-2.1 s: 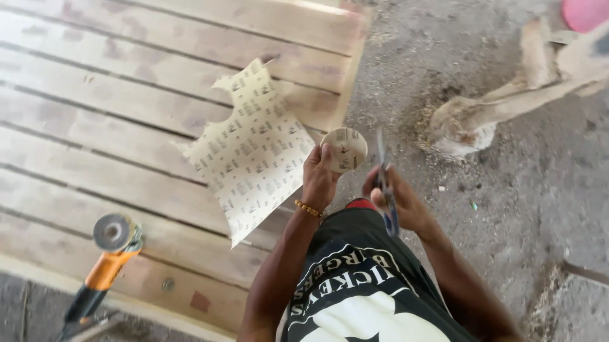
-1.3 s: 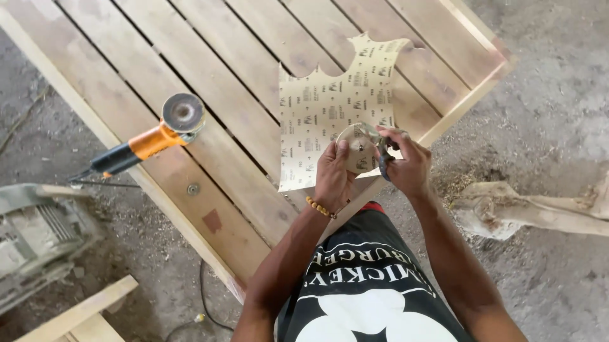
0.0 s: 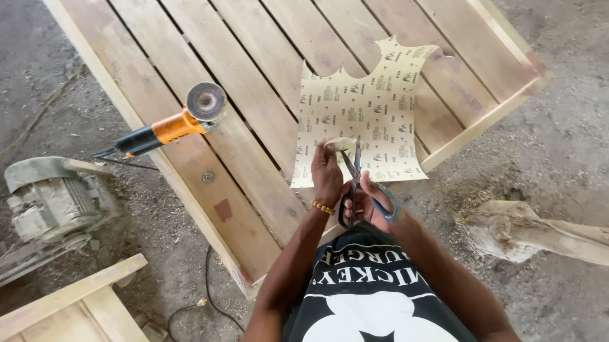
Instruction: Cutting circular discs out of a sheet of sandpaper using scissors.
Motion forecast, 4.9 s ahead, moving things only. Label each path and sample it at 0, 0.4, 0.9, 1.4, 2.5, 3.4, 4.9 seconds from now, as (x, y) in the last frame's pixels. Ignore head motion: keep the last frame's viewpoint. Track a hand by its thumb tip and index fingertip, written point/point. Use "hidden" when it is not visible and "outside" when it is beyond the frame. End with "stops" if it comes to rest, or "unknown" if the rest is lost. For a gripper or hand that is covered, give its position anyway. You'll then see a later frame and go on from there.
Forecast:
blue-handled scissors: (357, 181) (344, 187) (352, 191) (355, 164) (372, 180) (357, 189) (373, 189)
worn sandpaper disc with center hole: (341, 147) (316, 158) (247, 184) stops
fresh sandpaper disc: hidden hidden (232, 162) (314, 168) (329, 145) (336, 147) (299, 122)
left hand: (330, 146)/(338, 143) (312, 147)/(318, 146) (219, 163)/(228, 163) (299, 163)/(298, 151) (321, 146)/(315, 137) (319, 140)/(326, 146) (296, 123)/(281, 119)
right hand: (365, 173)/(341, 192) (352, 181)/(330, 199) (346, 203)/(340, 198) (333, 178)/(341, 159) (362, 195)/(357, 184) (346, 219)/(349, 203) (359, 214)/(361, 195)

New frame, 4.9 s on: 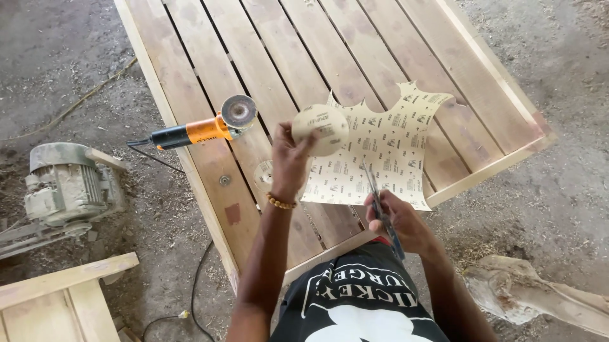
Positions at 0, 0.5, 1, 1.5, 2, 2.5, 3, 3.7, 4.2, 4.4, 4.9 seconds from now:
blue-handled scissors: (378, 204) (364, 193) (363, 196) (358, 194) (362, 192) (363, 192) (367, 200) (365, 189) (365, 187) stops
fresh sandpaper disc: (321, 130) (347, 147) (347, 142) (345, 151) (349, 153) (350, 155) (328, 138) (348, 145) stops
left hand: (318, 129)/(304, 127) (339, 147)/(336, 139) (334, 145)/(335, 141) (330, 144)/(336, 146) (338, 144)/(342, 145) (340, 149)/(342, 153) (325, 140)/(315, 134) (334, 138)/(340, 141) (336, 141)/(340, 144) (338, 140)/(343, 143) (335, 146)/(338, 144)
right hand: (362, 226)/(365, 210) (360, 210)/(352, 200) (358, 209)/(351, 206) (347, 214)/(351, 208) (355, 212)/(355, 204) (353, 215)/(355, 207) (358, 219)/(356, 205) (350, 205)/(353, 191) (351, 211)/(356, 195) (352, 209)/(357, 195) (359, 201)/(359, 192)

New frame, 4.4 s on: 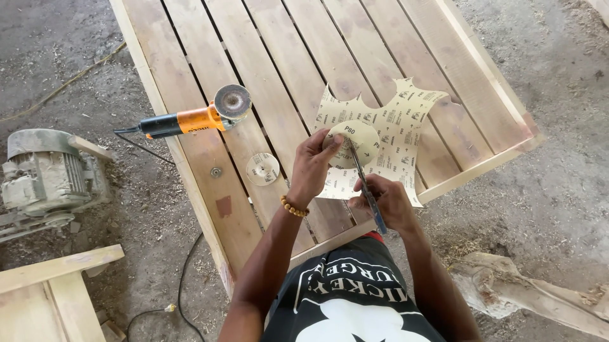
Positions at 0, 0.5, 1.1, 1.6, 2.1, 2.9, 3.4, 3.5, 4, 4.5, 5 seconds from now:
fresh sandpaper disc: (352, 143) (351, 143) (351, 152) (341, 139) (352, 144) (331, 142) (349, 138) (348, 139) (345, 140) (343, 140) (349, 143)
left hand: (338, 134)/(343, 138) (337, 140)/(339, 138) (340, 134)/(342, 141) (342, 137)/(336, 131) (340, 134)/(344, 141) (334, 137)/(319, 129) (339, 137)/(333, 135) (338, 139)/(333, 137) (327, 135)/(331, 137) (327, 134)/(332, 136) (333, 138)/(337, 139)

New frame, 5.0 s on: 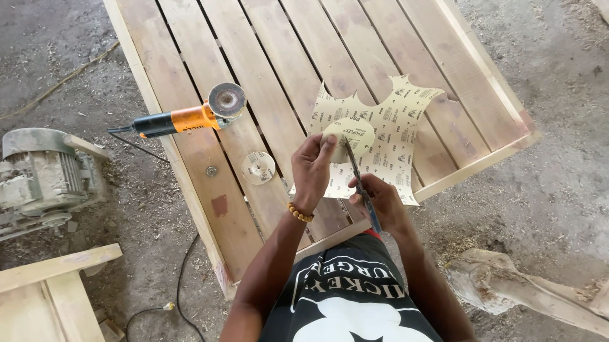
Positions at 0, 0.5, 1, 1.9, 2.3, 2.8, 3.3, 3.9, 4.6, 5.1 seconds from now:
fresh sandpaper disc: (347, 141) (349, 142) (342, 139) (345, 143) (347, 146) (347, 145) (344, 143) (348, 146) (346, 153) (340, 140)
left hand: (331, 136)/(335, 137) (334, 135)/(337, 138) (330, 132)/(333, 135) (331, 137)/(335, 140) (335, 137)/(339, 137) (336, 136)/(340, 136) (333, 135)/(337, 137) (334, 138)/(337, 135) (337, 137)/(340, 137) (344, 142)/(332, 127)
right hand: (348, 197)/(349, 187) (360, 201)/(352, 194) (366, 212)/(360, 206) (348, 201)/(351, 188) (349, 204)/(351, 190) (349, 200)/(351, 190) (351, 198)/(353, 189) (349, 201)/(353, 195) (360, 208)/(361, 194) (357, 205)/(354, 193)

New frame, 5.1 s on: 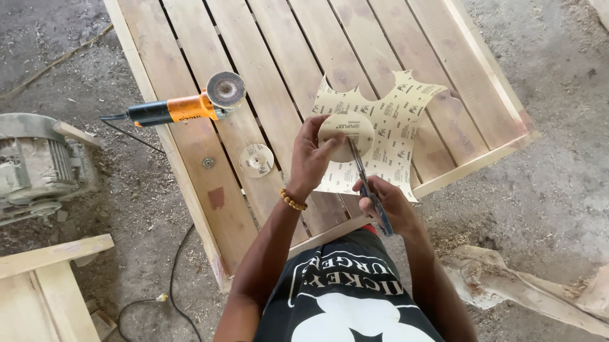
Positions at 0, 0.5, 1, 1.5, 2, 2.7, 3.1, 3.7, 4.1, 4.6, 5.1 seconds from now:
blue-handled scissors: (365, 183) (365, 182) (361, 183) (392, 193) (433, 194) (515, 188) (556, 113) (334, 150) (344, 145) (317, 155) (316, 154)
sandpaper sheet with cutouts: (365, 137) (365, 137) (365, 137) (365, 137) (367, 152) (415, 161) (453, 159) (399, 134) (393, 141) (383, 137) (383, 133)
worn sandpaper disc with center hole: (256, 161) (256, 161) (256, 161) (256, 161) (264, 165) (403, 96) (381, 111) (330, 150) (329, 140) (314, 141) (314, 134)
fresh sandpaper disc: (346, 137) (353, 140) (347, 144) (262, 201) (239, 206) stops
left hand: (349, 138)/(337, 122) (339, 131)/(344, 140) (332, 135)/(337, 146) (266, 195)/(261, 186) (267, 171)/(258, 153) (387, 103)/(387, 102) (362, 113)/(362, 116) (324, 159)/(322, 154) (310, 177)/(296, 173) (300, 172)/(293, 171) (299, 171)/(293, 168)
right hand: (358, 202)/(355, 190) (352, 204)/(354, 190) (349, 202)/(353, 194) (378, 205)/(383, 195) (415, 193)/(435, 199) (494, 201)/(498, 186) (545, 131)/(537, 113) (328, 161)/(336, 149) (328, 156)/(341, 145) (324, 166)/(320, 152) (324, 163)/(319, 150)

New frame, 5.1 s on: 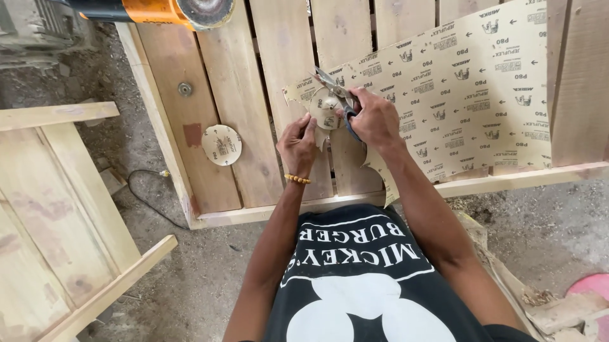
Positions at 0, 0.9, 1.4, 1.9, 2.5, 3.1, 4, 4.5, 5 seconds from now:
blue-handled scissors: (344, 96) (341, 97) (347, 106) (378, 161) (409, 190) (419, 207) (412, 263) (419, 254) (403, 250)
sandpaper sheet with cutouts: (447, 100) (448, 101) (450, 107) (447, 116) (448, 122) (455, 138) (444, 114) (429, 108) (415, 134)
worn sandpaper disc with center hole: (329, 107) (329, 109) (332, 113) (339, 150) (367, 176) (382, 208) (416, 210) (398, 203) (380, 213)
left hand: (314, 118)/(308, 112) (315, 120)/(312, 116) (319, 123)/(310, 114) (336, 160)/(326, 158) (360, 192)/(361, 200) (364, 174)/(381, 189) (403, 212)/(390, 200) (367, 204)/(389, 194) (371, 210)/(362, 205)
right hand: (351, 110)/(349, 91) (345, 111)/(347, 94) (352, 118)/(351, 101) (350, 171)/(374, 163) (388, 193)/(395, 188) (392, 219)/(405, 208) (409, 266)/(397, 250) (408, 253)/(402, 253) (398, 262)/(387, 251)

